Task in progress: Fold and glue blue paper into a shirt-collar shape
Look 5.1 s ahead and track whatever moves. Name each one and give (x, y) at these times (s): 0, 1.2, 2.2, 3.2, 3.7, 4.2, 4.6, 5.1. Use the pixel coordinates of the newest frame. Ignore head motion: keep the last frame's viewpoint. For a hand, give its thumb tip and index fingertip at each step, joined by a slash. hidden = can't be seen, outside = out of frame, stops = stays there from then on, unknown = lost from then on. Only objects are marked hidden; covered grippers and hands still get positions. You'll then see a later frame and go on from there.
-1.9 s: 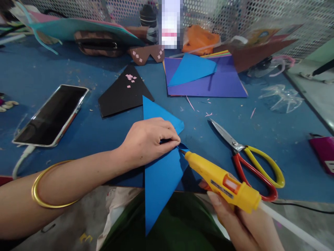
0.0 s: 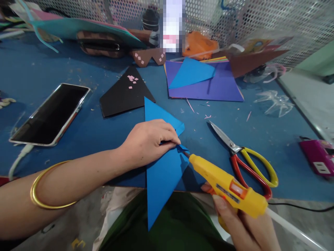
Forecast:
yellow hot glue gun: (230, 188) (233, 188) (261, 193) (286, 95) (286, 101) stops
left hand: (176, 142)/(180, 145) (167, 140)/(178, 149) (167, 142)/(180, 149) (158, 142)/(178, 148) (159, 143)/(179, 149) (160, 142)/(178, 148) (158, 142)/(178, 149) (157, 137)/(178, 141)
right hand: (214, 195)/(208, 183) (220, 199)/(214, 188) (251, 194)/(237, 221) (278, 99)/(284, 102) (227, 147)/(214, 132) (202, 163)/(183, 151) (210, 160)/(194, 145) (206, 163)/(189, 148)

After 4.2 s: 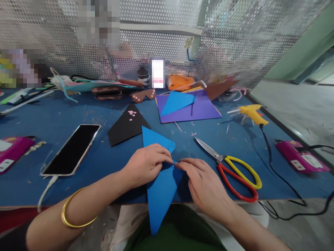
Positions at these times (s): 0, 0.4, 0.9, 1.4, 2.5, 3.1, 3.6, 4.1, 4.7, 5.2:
folded blue paper collar: (162, 177) (162, 177) (162, 175) (161, 175) (173, 167) (178, 165) stops
scissors with red and yellow handles: (225, 163) (225, 163) (225, 163) (225, 163) (225, 163) (224, 162) (228, 157) stops
left hand: (157, 161)/(173, 164) (156, 161)/(173, 165) (154, 157)/(171, 158) (137, 177)/(149, 168) (124, 148)/(127, 136) (166, 194)/(164, 165) (166, 191)/(164, 167) (162, 185)/(164, 166) stops
right hand: (191, 174)/(176, 165) (198, 171)/(183, 160) (196, 174)/(180, 162) (169, 219)/(162, 204) (219, 194)/(203, 184) (233, 177)/(229, 162) (237, 164)/(232, 156) (237, 163)/(233, 157) (236, 164)/(233, 159) (238, 164)/(235, 157)

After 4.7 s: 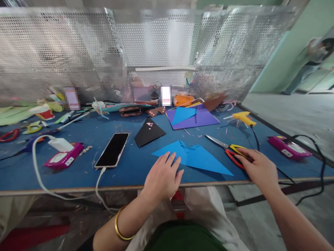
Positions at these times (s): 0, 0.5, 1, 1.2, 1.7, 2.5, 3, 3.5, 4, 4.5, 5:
left hand: (182, 171)/(181, 158) (182, 170)/(181, 157) (182, 169)/(181, 156) (182, 169)/(181, 156) (182, 169)/(180, 156) (199, 160)/(195, 148) stops
right hand: (236, 153)/(235, 151) (238, 152)/(236, 150) (241, 152)/(239, 151) (241, 152)/(238, 150) (242, 152)/(239, 149) (208, 147)/(196, 142) (206, 148)/(196, 144) (211, 145)/(200, 139) (207, 147)/(196, 142) (206, 149)/(196, 144) (206, 149)/(199, 149)

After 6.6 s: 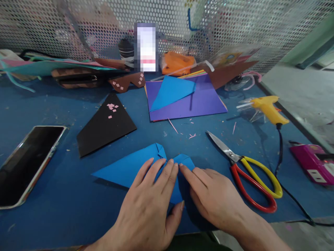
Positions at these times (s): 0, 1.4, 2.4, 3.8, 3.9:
folded blue paper collar: (176, 181) (170, 179) stops
left hand: (182, 196)/(182, 166) (169, 182)/(166, 164) (169, 181)/(165, 160) (169, 179)/(166, 165) (169, 179)/(165, 164)

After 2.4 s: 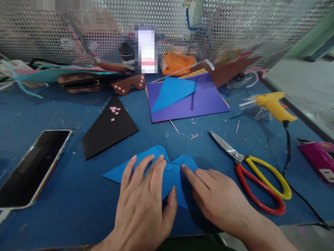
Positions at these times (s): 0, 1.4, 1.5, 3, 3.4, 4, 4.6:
folded blue paper collar: (172, 179) (172, 179) (172, 179) (177, 181) (177, 183) (178, 185) (175, 192)
left hand: (171, 182)/(167, 161) (171, 181)/(168, 166) (171, 180)/(167, 165) (178, 185)/(176, 165) (177, 185)/(176, 165) (177, 188)/(177, 165) (161, 183)/(162, 167)
right hand: (194, 187)/(183, 169) (194, 186)/(182, 168) (194, 186)/(182, 168) (194, 183)/(183, 168) (198, 181)/(185, 165) (201, 176)/(183, 156) (216, 168)/(211, 149)

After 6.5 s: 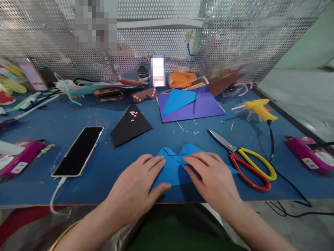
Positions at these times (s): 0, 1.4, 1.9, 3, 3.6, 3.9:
folded blue paper collar: (174, 170) (166, 166) (174, 156) (164, 170) (178, 169) (180, 168)
left hand: (170, 183)/(167, 161) (158, 162)/(165, 155) (156, 161)/(165, 156) (153, 159)/(164, 155) (160, 161)/(162, 152) (162, 164)/(163, 156)
right hand: (187, 164)/(183, 160) (170, 158)/(169, 155) (164, 161)/(165, 160) (170, 165)/(171, 153) (244, 142)/(248, 133) unknown

